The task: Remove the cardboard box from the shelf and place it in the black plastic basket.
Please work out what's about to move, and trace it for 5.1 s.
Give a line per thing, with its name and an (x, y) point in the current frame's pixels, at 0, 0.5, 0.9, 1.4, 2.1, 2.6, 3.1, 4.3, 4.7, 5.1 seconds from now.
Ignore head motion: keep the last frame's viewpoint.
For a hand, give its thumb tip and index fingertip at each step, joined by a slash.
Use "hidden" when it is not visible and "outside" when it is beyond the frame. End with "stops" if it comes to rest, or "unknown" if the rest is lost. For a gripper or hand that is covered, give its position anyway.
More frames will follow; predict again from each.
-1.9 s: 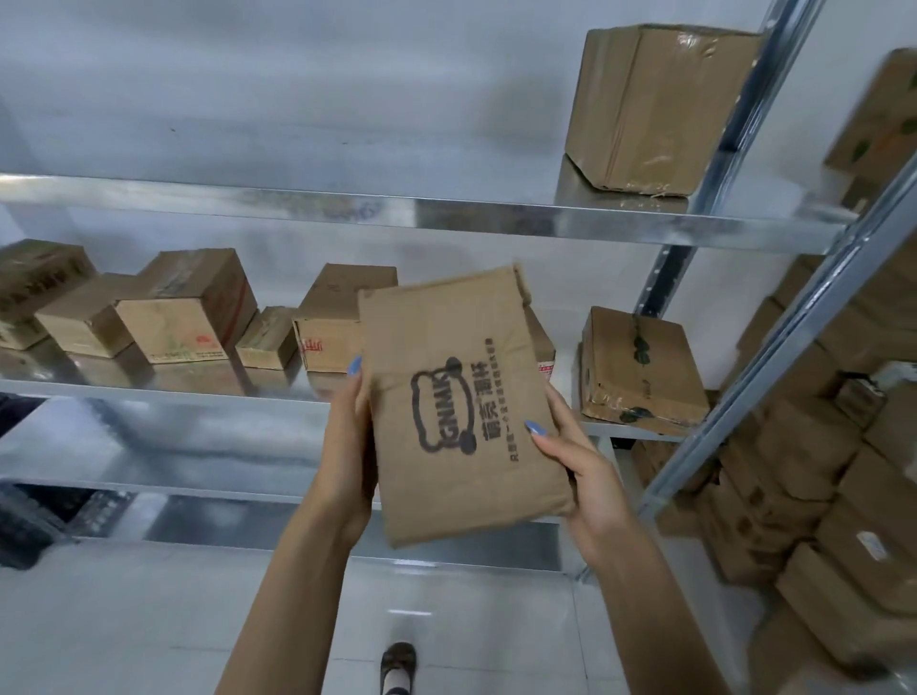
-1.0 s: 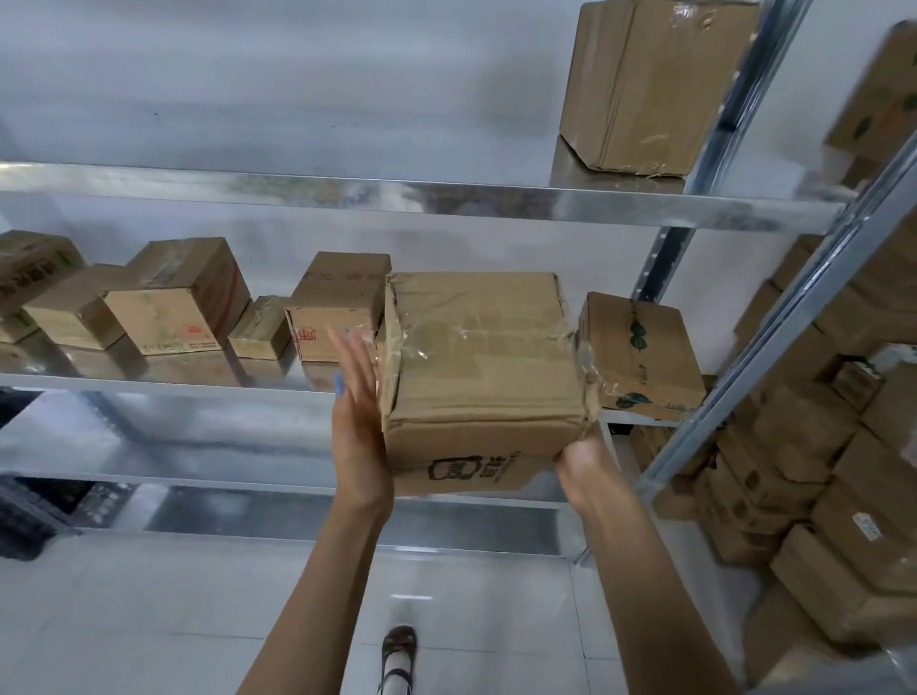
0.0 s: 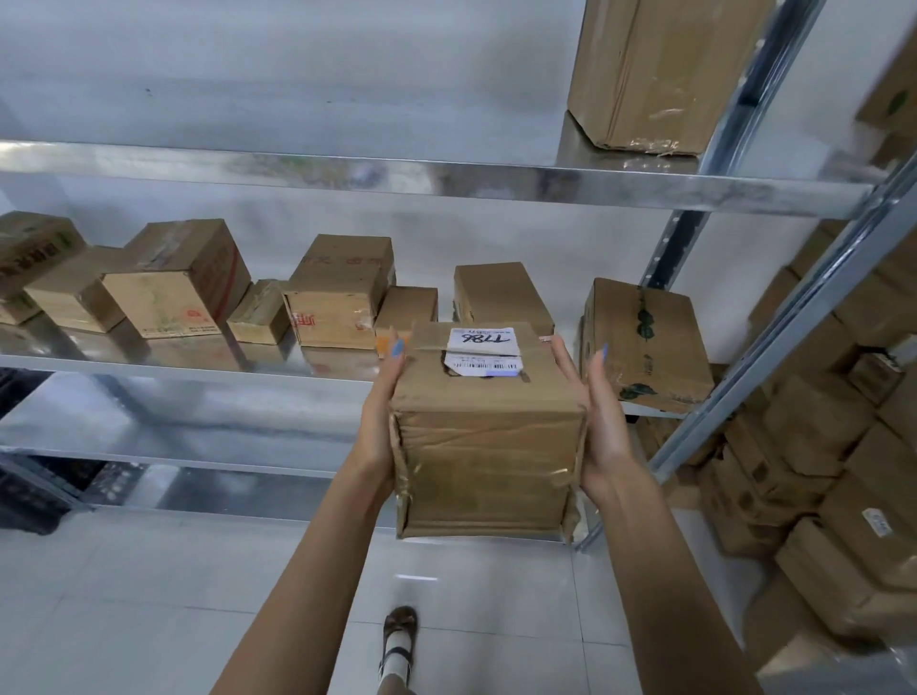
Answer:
brown cardboard box with bear logo: (487, 427) (472, 396) (458, 396) (320, 405) outside outside outside outside outside (3, 458)
left hand: (412, 347)/(444, 345) (390, 361)/(441, 359) (389, 381)/(421, 368) (258, 401)/(279, 370) outside outside outside outside outside/(5, 436) outside/(3, 440)
right hand: (592, 347)/(542, 337) (557, 360)/(524, 340) (537, 363)/(518, 333) (399, 355)/(337, 366) outside outside outside outside (20, 443)/(31, 458) (17, 436)/(44, 456)

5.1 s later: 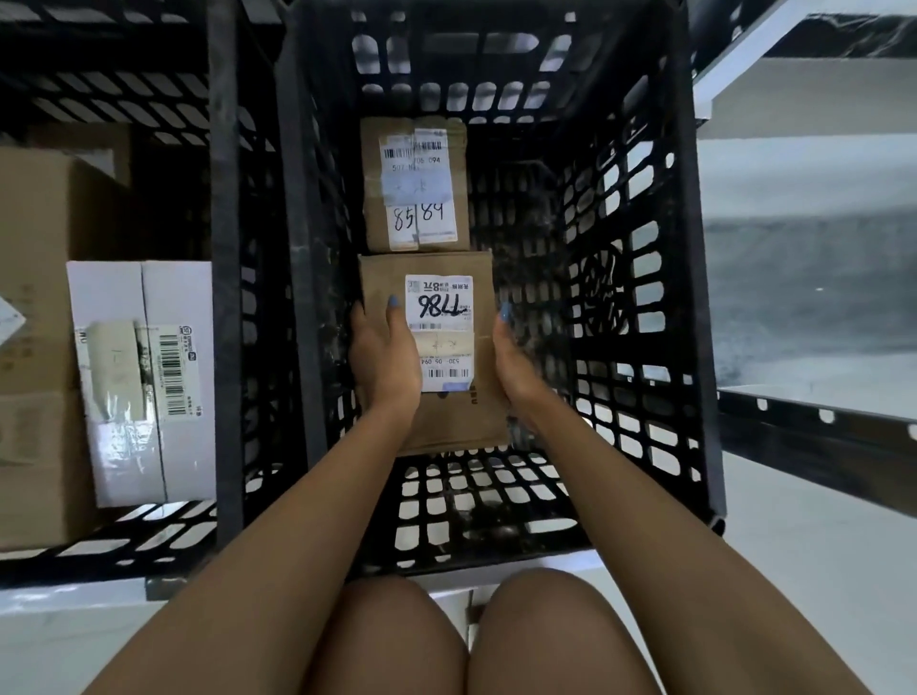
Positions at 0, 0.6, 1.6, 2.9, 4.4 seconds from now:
brown cardboard box with bear logo: (434, 351) (438, 390) (438, 390) hidden hidden

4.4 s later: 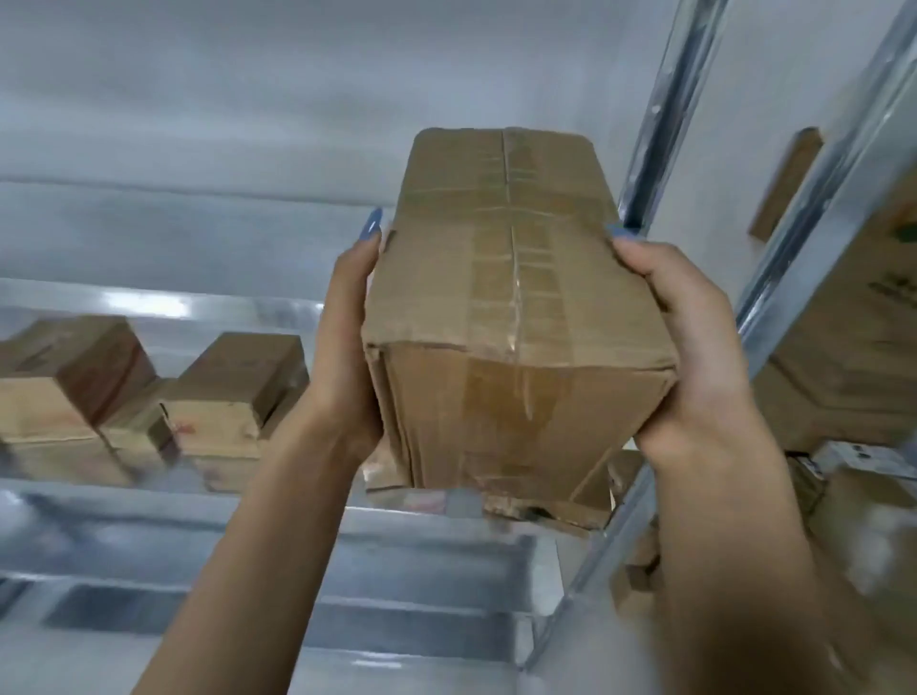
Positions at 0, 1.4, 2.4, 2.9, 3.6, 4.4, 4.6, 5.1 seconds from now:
tall taped cardboard box with white note: (513, 308) outside outside outside outside outside outside outside
left hand: (405, 231)/(464, 242) outside outside outside/(347, 680) outside outside outside outside
right hand: (609, 241)/(591, 247) outside/(453, 682) outside outside/(531, 663) outside outside outside outside

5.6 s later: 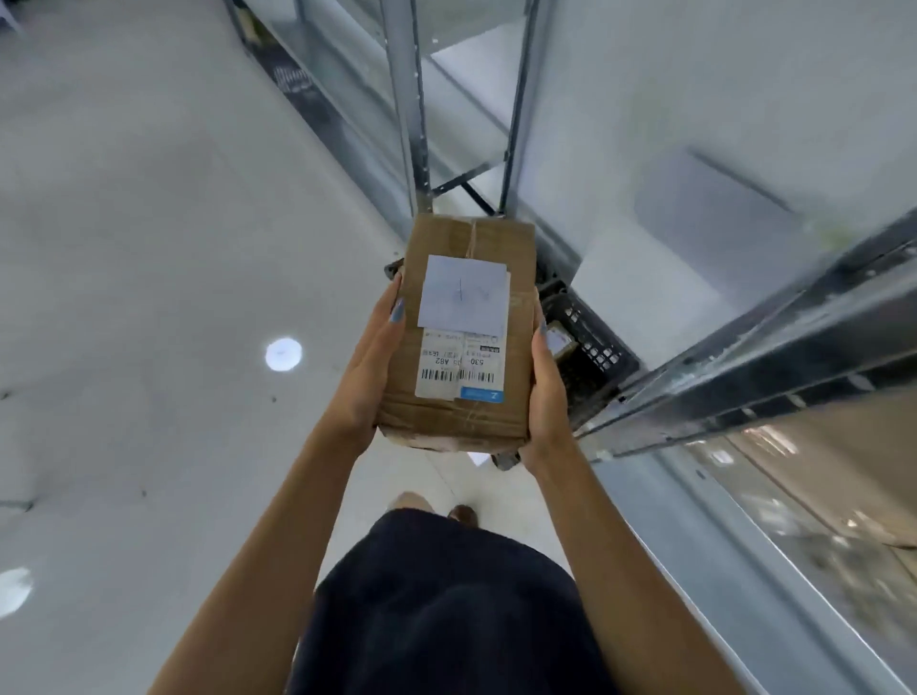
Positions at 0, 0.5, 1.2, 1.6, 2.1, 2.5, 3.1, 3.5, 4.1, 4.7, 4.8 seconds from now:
tall taped cardboard box with white note: (461, 332) (539, 243) (550, 338) (557, 332) (551, 335) stops
flat cardboard box with orange tape: (845, 466) (845, 466) (845, 466) (845, 466) (845, 466) (845, 466) (845, 466) (845, 466) (845, 466) (845, 466) (861, 409)
left hand: (406, 308)/(420, 277) (540, 183)/(554, 188) (546, 320)/(550, 311) (553, 309)/(557, 305) (546, 284)/(553, 285) (511, 226)/(525, 231) (816, 668)/outside unknown
right hand: (527, 325)/(506, 312) (579, 252)/(566, 253) (571, 331)/(568, 344) (575, 328)/(576, 339) (564, 303)/(573, 302) (548, 246)/(560, 243) outside unknown

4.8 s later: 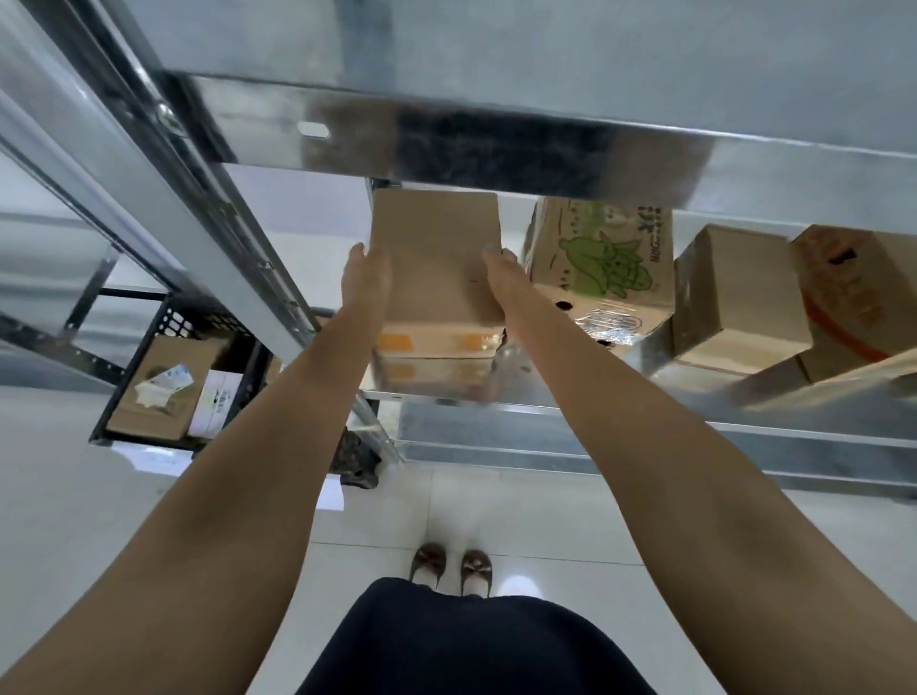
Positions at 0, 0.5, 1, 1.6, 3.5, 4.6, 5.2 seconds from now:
flat cardboard box with orange tape: (437, 271) (450, 336) (513, 502) (506, 594) outside outside outside
left hand: (371, 247)/(368, 247) (410, 321)/(388, 323) (428, 550)/(416, 478) (343, 663)/(417, 578) outside/(460, 677) outside/(228, 611) outside
right hand: (490, 246)/(504, 249) (496, 299)/(506, 303) (655, 499)/(596, 508) (680, 634)/(637, 559) (675, 661)/(619, 578) (443, 612)/(405, 573) (17, 533)/(79, 507)

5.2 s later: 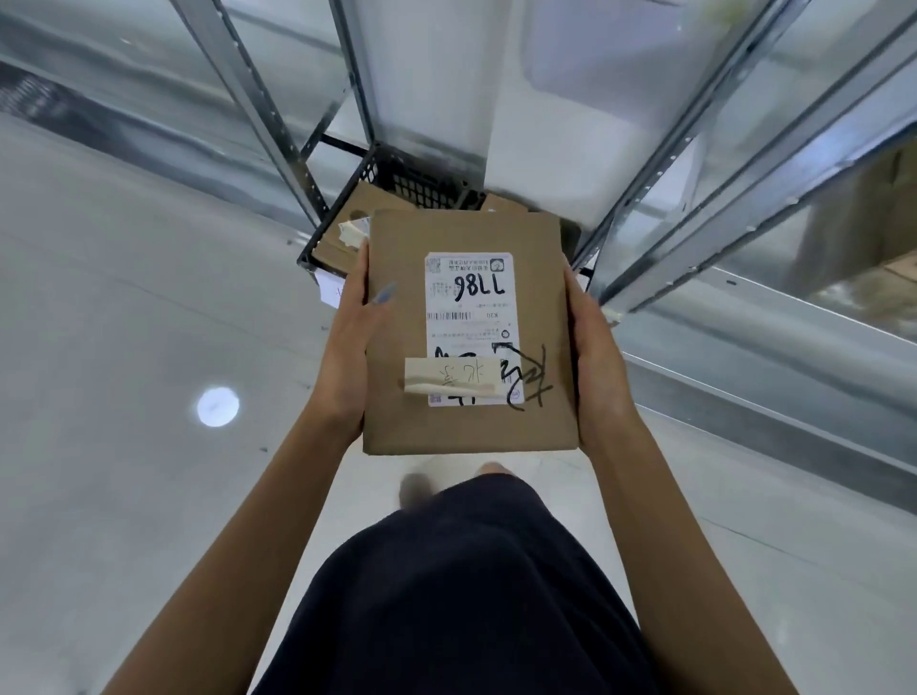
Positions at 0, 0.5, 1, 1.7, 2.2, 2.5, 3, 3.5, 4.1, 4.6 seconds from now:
flat cardboard box with orange tape: (470, 331) (398, 199) (383, 173) (355, 225) (352, 233) (363, 235) stops
left hand: (394, 290)/(378, 242) (332, 128)/(335, 95) (339, 110)/(336, 93) (333, 175)/(338, 182) (335, 182)/(337, 183) (337, 161)/(342, 154) (309, 19)/outside (434, 113)/(460, 108) outside outside
right hand: (565, 270)/(536, 278) (462, 138)/(445, 157) (422, 120)/(423, 141) (386, 202)/(392, 218) (383, 211)/(394, 215) (367, 181)/(378, 182) (332, 33)/(339, 25) (499, 184)/(521, 166) outside outside

